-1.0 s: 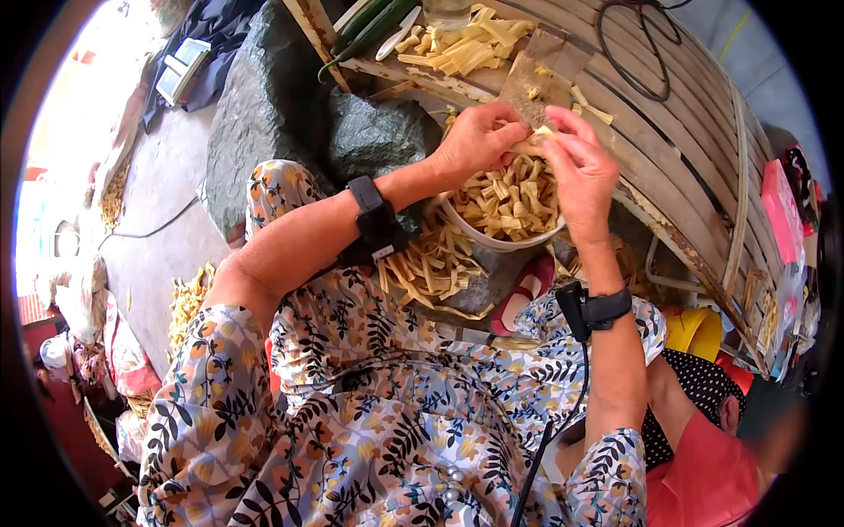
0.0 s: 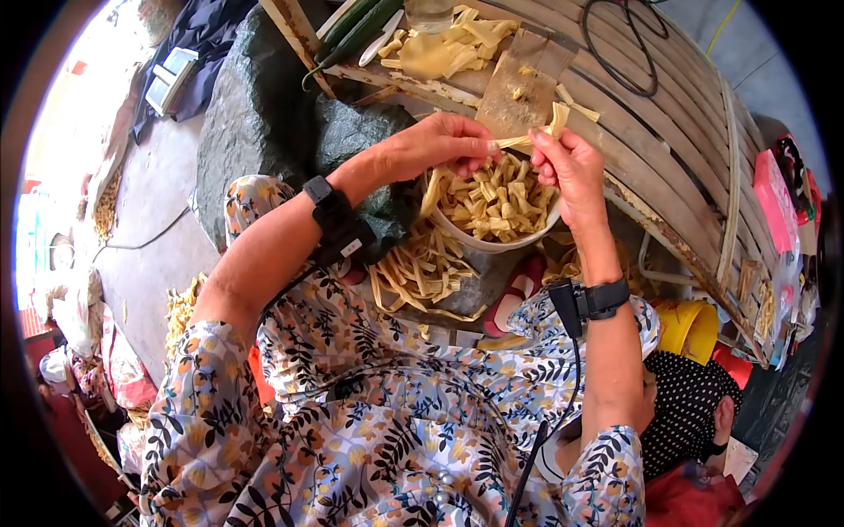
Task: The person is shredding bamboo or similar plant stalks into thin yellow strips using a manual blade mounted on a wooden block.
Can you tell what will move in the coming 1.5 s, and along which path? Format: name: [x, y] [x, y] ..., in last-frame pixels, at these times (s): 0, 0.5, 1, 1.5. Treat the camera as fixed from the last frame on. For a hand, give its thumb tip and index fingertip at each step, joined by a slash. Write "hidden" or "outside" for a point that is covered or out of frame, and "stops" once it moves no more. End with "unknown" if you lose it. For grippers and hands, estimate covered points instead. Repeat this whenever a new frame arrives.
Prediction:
long pale yellow strip: [498, 144] [507, 59] [481, 58] [483, 140]
short knotted yellow strip piece: [553, 128] [577, 71] [581, 85] hidden
left hand: [494, 144]/[496, 161] [511, 57]/[510, 65] [497, 57]/[498, 67] [503, 129]/[512, 129]
right hand: [538, 134]/[536, 140] [569, 65]/[565, 72] [574, 83]/[571, 91] [560, 154]/[555, 160]

